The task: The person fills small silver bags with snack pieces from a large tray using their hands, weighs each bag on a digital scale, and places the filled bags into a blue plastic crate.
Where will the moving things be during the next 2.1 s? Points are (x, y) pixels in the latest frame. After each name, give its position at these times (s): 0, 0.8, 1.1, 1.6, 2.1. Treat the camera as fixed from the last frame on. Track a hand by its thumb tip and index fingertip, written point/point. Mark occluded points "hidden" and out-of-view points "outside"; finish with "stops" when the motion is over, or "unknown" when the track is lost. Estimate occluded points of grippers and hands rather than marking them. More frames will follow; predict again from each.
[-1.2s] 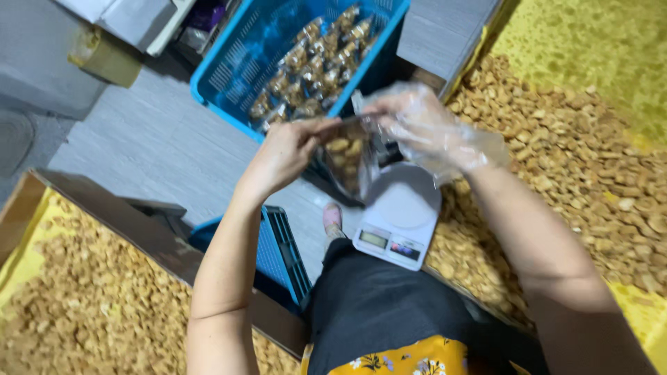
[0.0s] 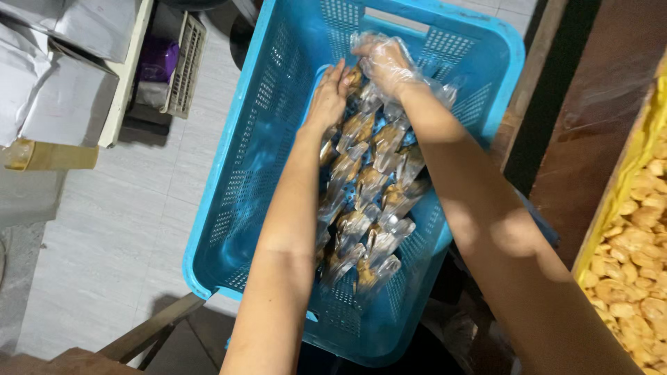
empty silver bag: hidden hidden (460, 233) (641, 318) outside
left hand: (346, 78)/(341, 59) (491, 244)/(451, 227) (454, 236)/(459, 232) (654, 355)/(657, 351) outside
right hand: (366, 62)/(352, 50) (609, 287)/(594, 265) (658, 349)/(637, 326) outside outside

